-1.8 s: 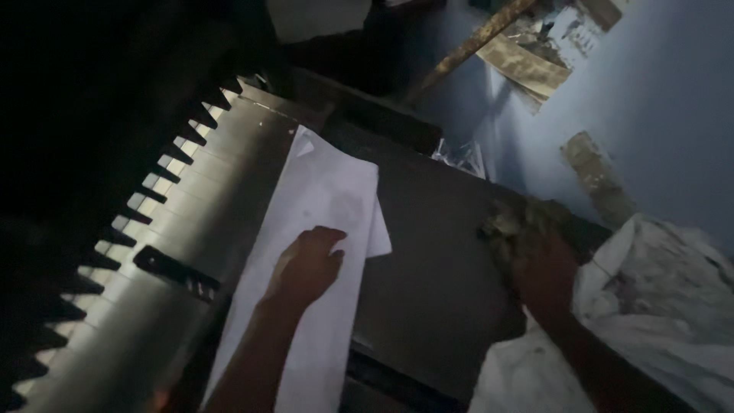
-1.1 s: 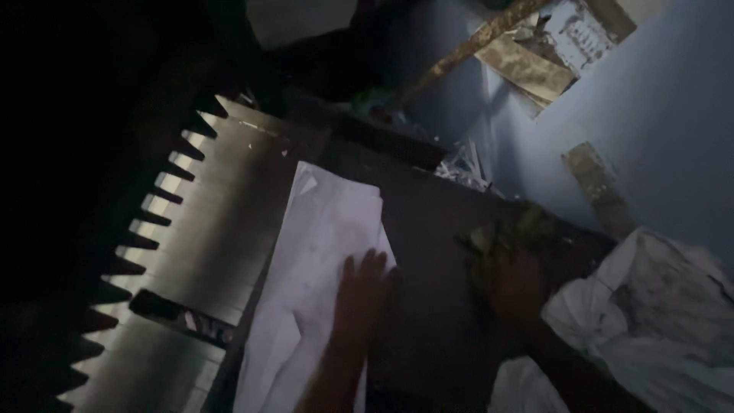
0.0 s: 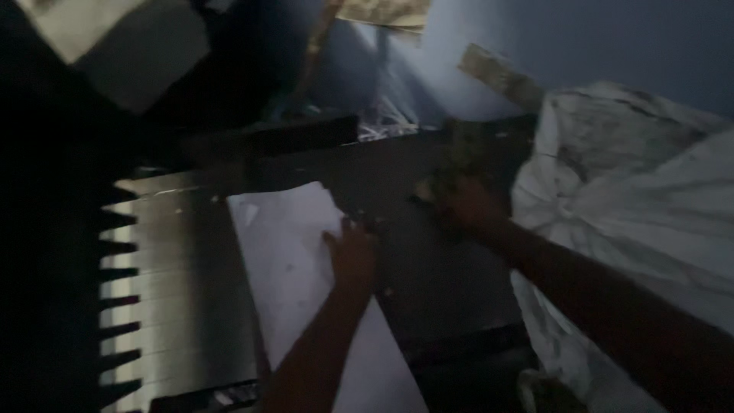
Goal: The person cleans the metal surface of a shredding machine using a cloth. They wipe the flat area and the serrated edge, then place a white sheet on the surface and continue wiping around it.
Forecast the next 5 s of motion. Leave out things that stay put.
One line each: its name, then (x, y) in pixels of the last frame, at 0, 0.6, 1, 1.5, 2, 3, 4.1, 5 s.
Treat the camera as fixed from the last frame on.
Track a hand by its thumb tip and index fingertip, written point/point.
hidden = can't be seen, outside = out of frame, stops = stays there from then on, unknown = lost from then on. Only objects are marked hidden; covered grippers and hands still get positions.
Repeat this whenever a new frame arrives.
green cleaning rag: (453, 181) (452, 179) (437, 207) (447, 213) (455, 188) (510, 336) (589, 297) outside
left hand: (375, 266)/(370, 229) (384, 286)/(376, 212) (385, 263)/(379, 209) (389, 286)/(379, 216) (391, 282)/(383, 208) (429, 264)/(427, 227) (602, 354)/(623, 344) outside/(711, 410)
right hand: (438, 214)/(437, 191) (456, 189)/(460, 191) (443, 254)/(438, 236) (459, 256)/(450, 216) (472, 237)/(477, 196) (498, 412)/(517, 384) (631, 370)/(636, 360) outside

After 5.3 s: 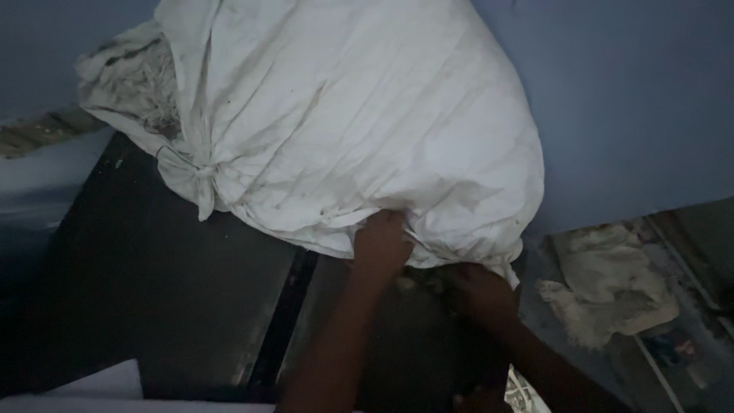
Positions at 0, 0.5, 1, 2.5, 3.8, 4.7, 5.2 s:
green cleaning rag: (434, 285) (527, 262) (559, 270) (143, 346) (134, 377) (57, 405) (126, 288)
left hand: (410, 247)/(401, 217) (406, 248)/(396, 212) (394, 254)/(386, 219) (189, 385)/(178, 370) outside/(187, 401) outside outside
right hand: (455, 297)/(445, 273) (516, 274)/(522, 263) (564, 248)/(578, 239) (208, 338)/(156, 301) (135, 395)/(85, 407) outside (92, 282)/(80, 274)

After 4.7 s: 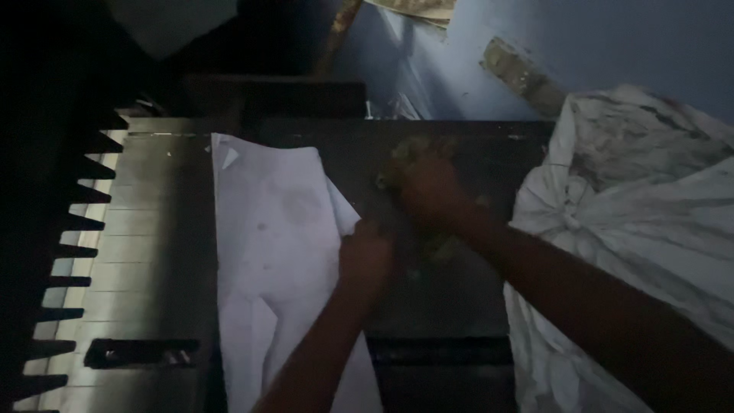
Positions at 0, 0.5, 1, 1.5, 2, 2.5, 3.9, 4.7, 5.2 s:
green cleaning rag: (419, 184) (487, 187) (466, 178) (389, 179) (325, 181) (244, 186) (336, 186) (352, 178) (349, 169)
white paper sheets: (289, 293) (289, 293) (289, 293) (289, 293) (289, 293) (302, 322) (491, 198) (570, 221) (562, 244)
left hand: (394, 258)/(386, 246) (382, 249)/(377, 238) (286, 226)/(258, 194) (418, 230)/(368, 184) (337, 198)/(325, 183) (234, 160)/(239, 155) (337, 161)/(338, 159) (357, 159)/(346, 157) (356, 156)/(341, 148)
right hand: (403, 182)/(406, 171) (493, 165)/(493, 152) (462, 147)/(473, 124) (389, 125)/(376, 134) (389, 181)/(367, 195) (333, 318)/(337, 310) (518, 166)/(515, 151) (565, 173)/(587, 154) (527, 170)/(540, 136)

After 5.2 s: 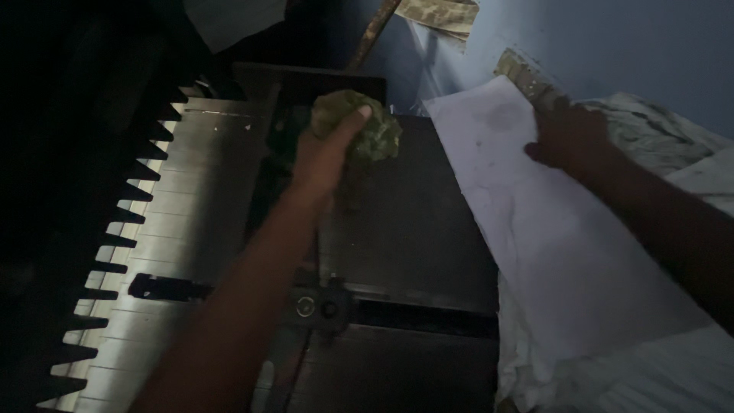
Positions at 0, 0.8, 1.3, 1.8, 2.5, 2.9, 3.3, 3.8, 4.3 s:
green cleaning rag: (360, 128) (352, 144) (341, 212) (338, 200) (344, 199) (340, 197) (333, 183) (348, 168) (380, 148)
white paper sheets: (556, 218) (505, 201) stops
left hand: (365, 111)/(354, 113) (351, 142)/(330, 159) (328, 212)/(329, 204) (321, 207)/(318, 205) (312, 205)/(286, 202) (316, 214)/(312, 210) (316, 206)/(307, 194) (328, 218)/(327, 211) (329, 210)/(317, 202)
right hand: (529, 153)/(544, 122) (354, 143)/(350, 128) (336, 245)/(333, 228) (319, 250)/(321, 222) (314, 232)/(315, 192) (312, 234)/(308, 196) (321, 202)/(303, 188) (342, 176)/(347, 159) (368, 153)/(373, 145)

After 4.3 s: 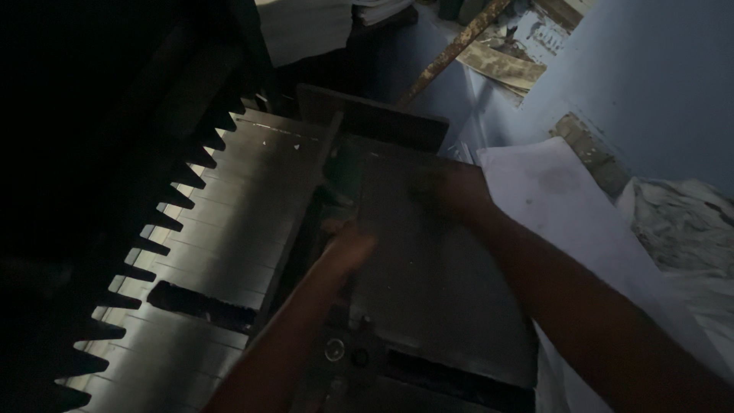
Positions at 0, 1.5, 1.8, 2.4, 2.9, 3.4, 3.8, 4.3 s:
green cleaning rag: (434, 189) (386, 231) (391, 243) (389, 254) (348, 265) (319, 252) (317, 237) (209, 187)
left hand: (370, 239)/(358, 228) (378, 239)/(376, 233) (377, 249)/(373, 234) (359, 230)/(354, 216) (329, 256)/(318, 232) (299, 221)/(301, 205) (290, 197)/(287, 180) (6, 151)/outside
right hand: (422, 192)/(426, 185) (380, 250)/(372, 219) (379, 263)/(368, 238) (395, 261)/(397, 251) (322, 241)/(319, 237) (301, 186)/(298, 178) (318, 170)/(337, 182) (234, 95)/(234, 62)

